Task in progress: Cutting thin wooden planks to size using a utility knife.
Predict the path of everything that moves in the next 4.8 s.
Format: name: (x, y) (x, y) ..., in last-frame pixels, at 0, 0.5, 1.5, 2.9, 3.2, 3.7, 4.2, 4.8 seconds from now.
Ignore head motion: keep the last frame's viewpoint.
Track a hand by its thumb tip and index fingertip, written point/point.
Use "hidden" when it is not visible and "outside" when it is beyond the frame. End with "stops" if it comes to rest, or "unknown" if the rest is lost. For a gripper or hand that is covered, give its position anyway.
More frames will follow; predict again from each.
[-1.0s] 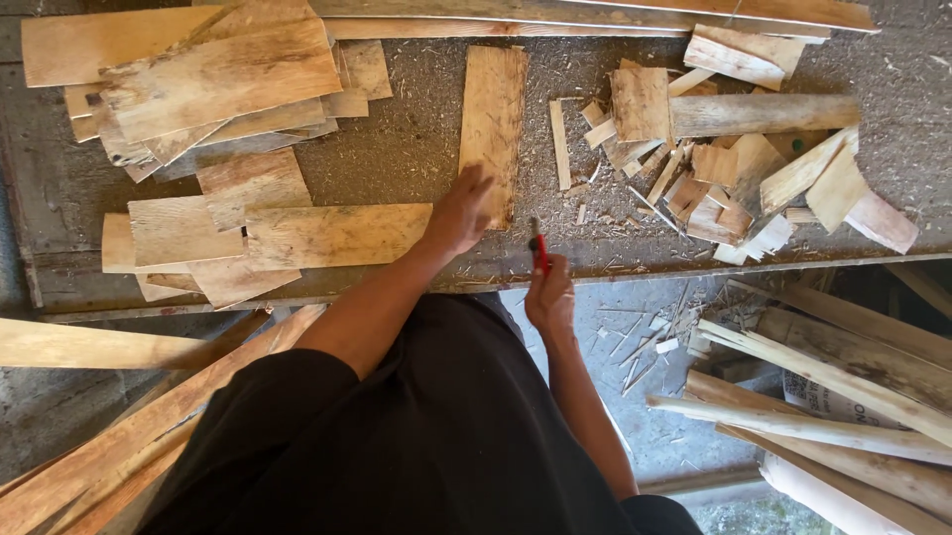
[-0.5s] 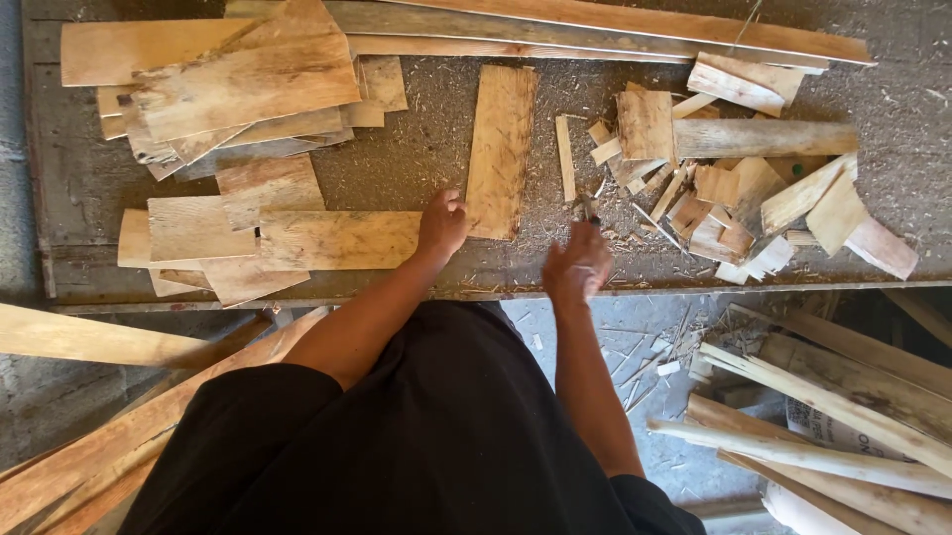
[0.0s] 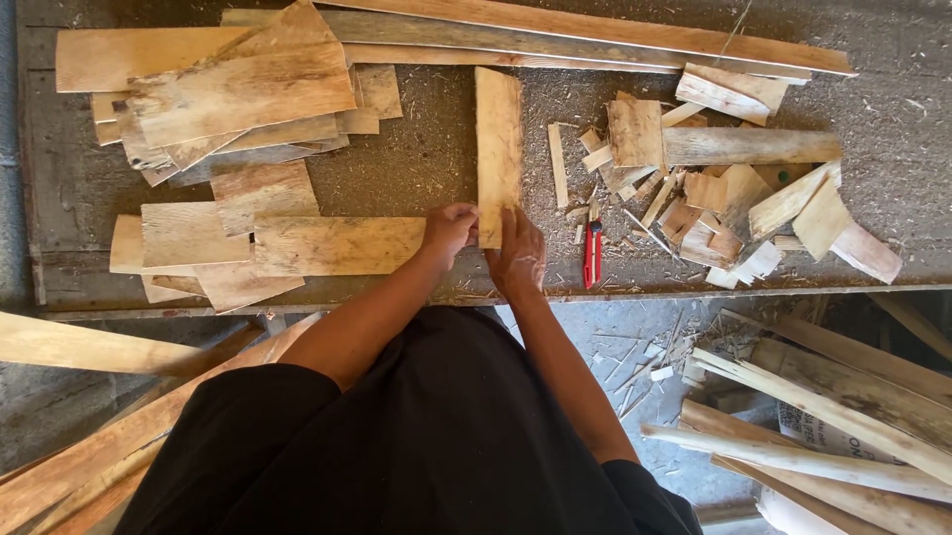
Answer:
pale rectangular wooden plank: (498, 156) (541, 174) (250, 168) (187, 83) stops
speckled yellow wooden plank: (342, 245) (342, 245) (342, 245) (412, 219) (453, 200) stops
small square brown wood piece: (635, 132) (635, 132) (635, 132) (635, 132) (643, 146) (646, 133) (622, 130) (681, 176)
left hand: (476, 211)/(481, 210) (493, 205)/(491, 203) (273, 202)/(272, 209) (417, 252)/(427, 200) (460, 250)/(463, 194) (301, 261)/(281, 245) (246, 230)/(205, 225) (279, 212)/(222, 196)
right hand: (482, 254)/(508, 206) (542, 252)/(530, 253) (491, 246)/(490, 245) (644, 177)/(650, 178) (649, 183)/(686, 187) (675, 164)/(674, 158) (665, 160)/(663, 165) (713, 213)/(705, 198)

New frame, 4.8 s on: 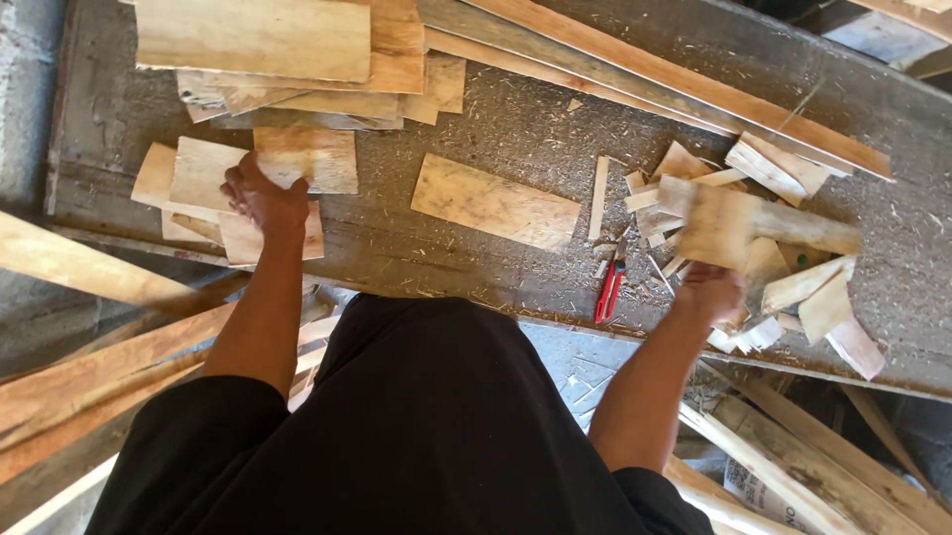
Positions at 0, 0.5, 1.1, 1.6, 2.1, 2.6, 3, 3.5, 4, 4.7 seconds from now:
red utility knife: (610, 287) (610, 287) (610, 287) (610, 287) (576, 249) (554, 256) stops
small square brown wood piece: (717, 226) (787, 247) (787, 247) (787, 247) (787, 247) (787, 247) (824, 261) (883, 291) (906, 280) (906, 280)
pile of wood scraps: (766, 260) (766, 260) (766, 260) (766, 260) (766, 260) (768, 261) (791, 264) (825, 294) (841, 288) (841, 288)
left hand: (309, 182)/(254, 155) (342, 199)/(305, 175) (414, 251)/(411, 212) (417, 249)/(413, 210) (439, 243)/(425, 205) (469, 259)/(429, 210) stops
right hand: (739, 268)/(734, 251) (615, 251)/(633, 245) (576, 294)/(604, 274) (588, 297)/(609, 275) (587, 254)/(609, 235) (603, 213)/(625, 159) (654, 245)/(667, 196) (758, 257)/(768, 218) (644, 285)/(656, 246) (698, 321)/(711, 278)

